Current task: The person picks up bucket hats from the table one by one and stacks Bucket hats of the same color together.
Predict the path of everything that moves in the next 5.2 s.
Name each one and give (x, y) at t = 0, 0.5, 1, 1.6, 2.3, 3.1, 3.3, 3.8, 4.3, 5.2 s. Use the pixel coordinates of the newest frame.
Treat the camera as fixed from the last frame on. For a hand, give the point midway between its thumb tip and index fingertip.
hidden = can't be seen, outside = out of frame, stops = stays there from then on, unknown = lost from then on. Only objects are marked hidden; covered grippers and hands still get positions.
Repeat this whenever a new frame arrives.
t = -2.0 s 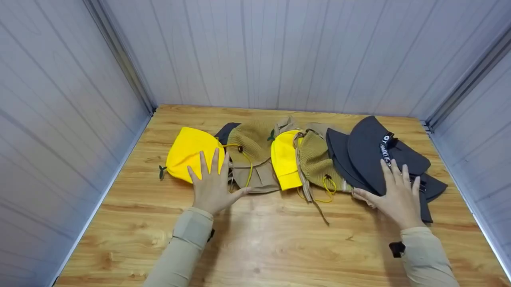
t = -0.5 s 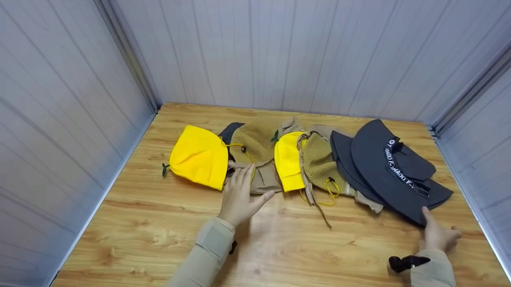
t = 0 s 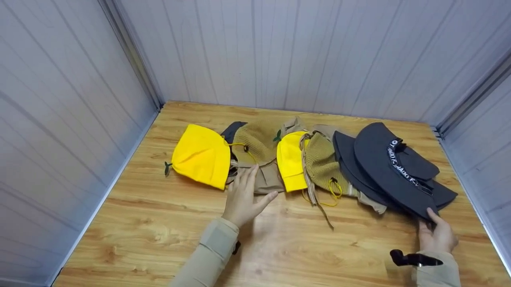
dark gray bucket hat with lettered band: (397, 162) (397, 160) (398, 157) (391, 152) (354, 149) (332, 154) (327, 155) (325, 161) (325, 167) (309, 183)
left hand: (264, 176) (265, 179) (272, 181) (293, 184) (300, 168) (281, 169) (279, 172) (282, 179) (279, 179) (241, 165)

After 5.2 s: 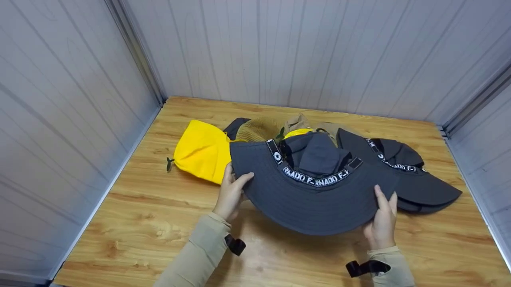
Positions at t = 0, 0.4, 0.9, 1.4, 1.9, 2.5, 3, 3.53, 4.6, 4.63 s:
dark gray bucket hat with lettered band: (312, 182) (302, 195) (276, 216) (255, 230) (246, 233) (244, 229) (244, 228) (249, 227) stops
left hand: (244, 163) (231, 164) (210, 179) (192, 197) (185, 205) stops
right hand: (383, 182) (369, 184) (341, 201) (315, 216) (303, 221) (301, 219) (300, 217) (353, 181) (372, 174) (372, 174)

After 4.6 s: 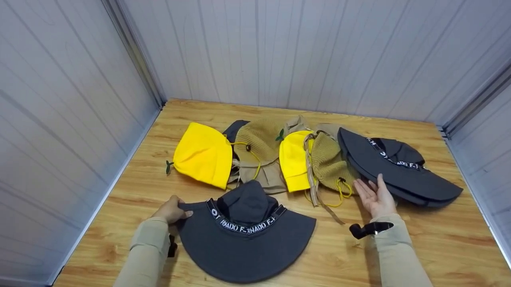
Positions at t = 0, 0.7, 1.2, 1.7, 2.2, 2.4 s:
dark gray bucket hat with lettered band: (394, 169) (395, 166) (387, 167) (381, 158) (347, 152) (330, 148)
left hand: (184, 209) (185, 208) (185, 208) (202, 190) (267, 166) (275, 151)
right hand: (372, 176) (376, 177) (372, 176) (362, 175) (334, 175) (320, 175)

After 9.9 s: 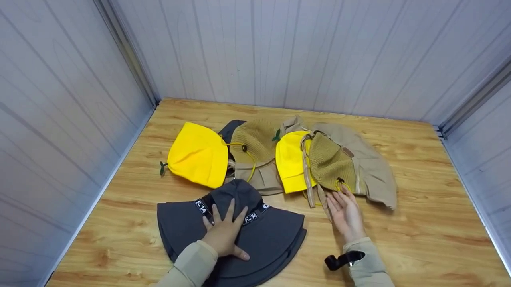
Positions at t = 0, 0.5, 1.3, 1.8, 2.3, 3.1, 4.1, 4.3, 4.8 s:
tan bucket hat with woven crown: (348, 163) (347, 163) (340, 173) (334, 179) (332, 184) (323, 182) (323, 191) (327, 191) (341, 191)
right hand: (340, 189) (342, 187) (324, 188) (316, 189) (308, 193) (317, 206) (343, 208) (345, 209) (357, 207)

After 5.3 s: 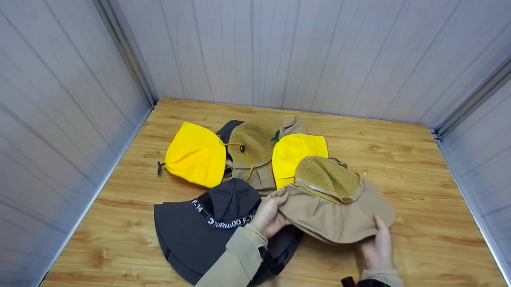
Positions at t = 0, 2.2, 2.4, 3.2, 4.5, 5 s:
tan bucket hat with woven crown: (335, 199) (370, 227) stops
yellow bucket hat with green sprout: (294, 155) (294, 155) (294, 155) (294, 155) (304, 167) (305, 164)
left hand: (287, 188) (301, 210) (303, 212) (302, 213) (275, 182) (279, 180)
right hand: (372, 208) (426, 238) unknown

